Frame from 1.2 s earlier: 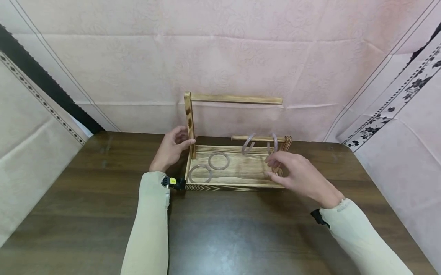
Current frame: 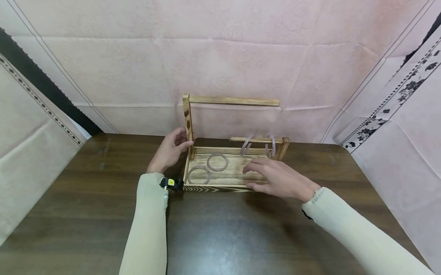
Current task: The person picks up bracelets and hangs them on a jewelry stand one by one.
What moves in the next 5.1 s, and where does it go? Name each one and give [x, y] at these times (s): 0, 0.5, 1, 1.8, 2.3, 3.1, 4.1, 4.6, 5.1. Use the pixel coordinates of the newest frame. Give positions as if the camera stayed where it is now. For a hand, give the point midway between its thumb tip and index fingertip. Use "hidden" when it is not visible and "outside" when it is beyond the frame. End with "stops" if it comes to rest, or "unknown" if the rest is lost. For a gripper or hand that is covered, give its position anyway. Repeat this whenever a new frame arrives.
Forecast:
right hand: [244, 179] [235, 178] [228, 177] [220, 178] [214, 179] [207, 179] [206, 179] [205, 180] [200, 180]

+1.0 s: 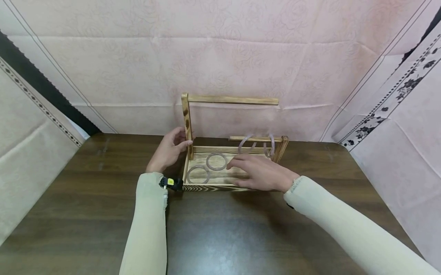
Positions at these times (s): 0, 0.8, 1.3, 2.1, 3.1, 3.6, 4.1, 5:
right hand: [227, 176] [219, 177] [213, 178] [206, 179] [205, 179] [205, 180] [200, 179] [195, 179]

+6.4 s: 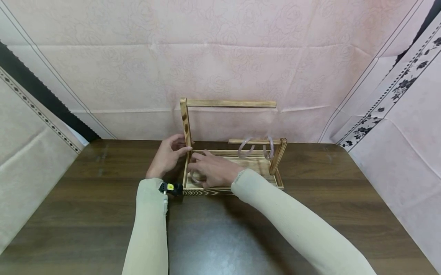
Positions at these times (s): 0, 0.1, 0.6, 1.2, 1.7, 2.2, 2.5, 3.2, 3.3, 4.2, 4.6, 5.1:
translucent pale pink bangle: [198, 176] [198, 176] [198, 174] [197, 173] [196, 172] [197, 171] [196, 170] [196, 165] [196, 164] [200, 153] [205, 147] [214, 138]
right hand: [196, 180] [195, 180] [192, 178] [190, 178] [188, 177] [187, 174] [187, 173] [186, 166] [185, 166] [192, 154] [196, 148] [206, 138]

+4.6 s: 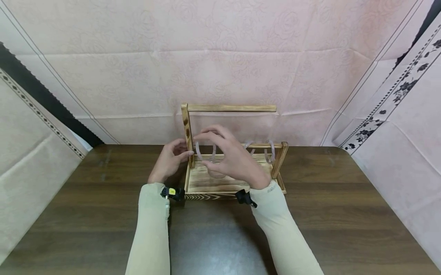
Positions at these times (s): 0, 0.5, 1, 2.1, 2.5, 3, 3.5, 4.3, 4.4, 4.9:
translucent pale pink bangle: [206, 150] [215, 142] [221, 137] [235, 131] [241, 128] [245, 127] [252, 125] [261, 122] [263, 122] [269, 121]
right hand: [197, 151] [207, 142] [213, 137] [227, 130] [233, 127] [239, 126] [245, 124] [254, 122] [256, 121] [262, 119]

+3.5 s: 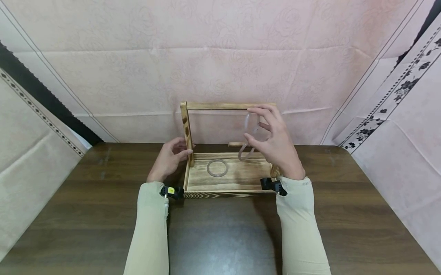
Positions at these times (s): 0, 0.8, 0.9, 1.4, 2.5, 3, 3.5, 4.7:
translucent pale pink bangle: [252, 124] [261, 121] [263, 120] [269, 120] [271, 116] [270, 115] [266, 114] [262, 112]
right hand: [245, 123] [254, 120] [255, 119] [261, 118] [264, 114] [263, 112] [260, 111] [257, 108]

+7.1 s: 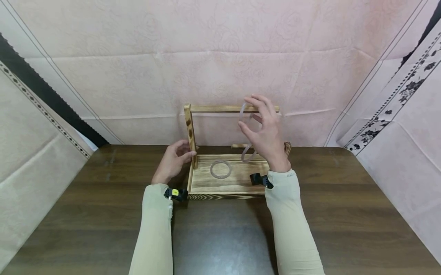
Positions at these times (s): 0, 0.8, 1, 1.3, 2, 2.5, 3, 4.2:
translucent pale pink bangle: [245, 114] [236, 115] [234, 115] [231, 115] [227, 116] [222, 117] [218, 118] [218, 118]
right hand: [240, 111] [230, 112] [228, 112] [225, 114] [220, 115] [213, 116] stops

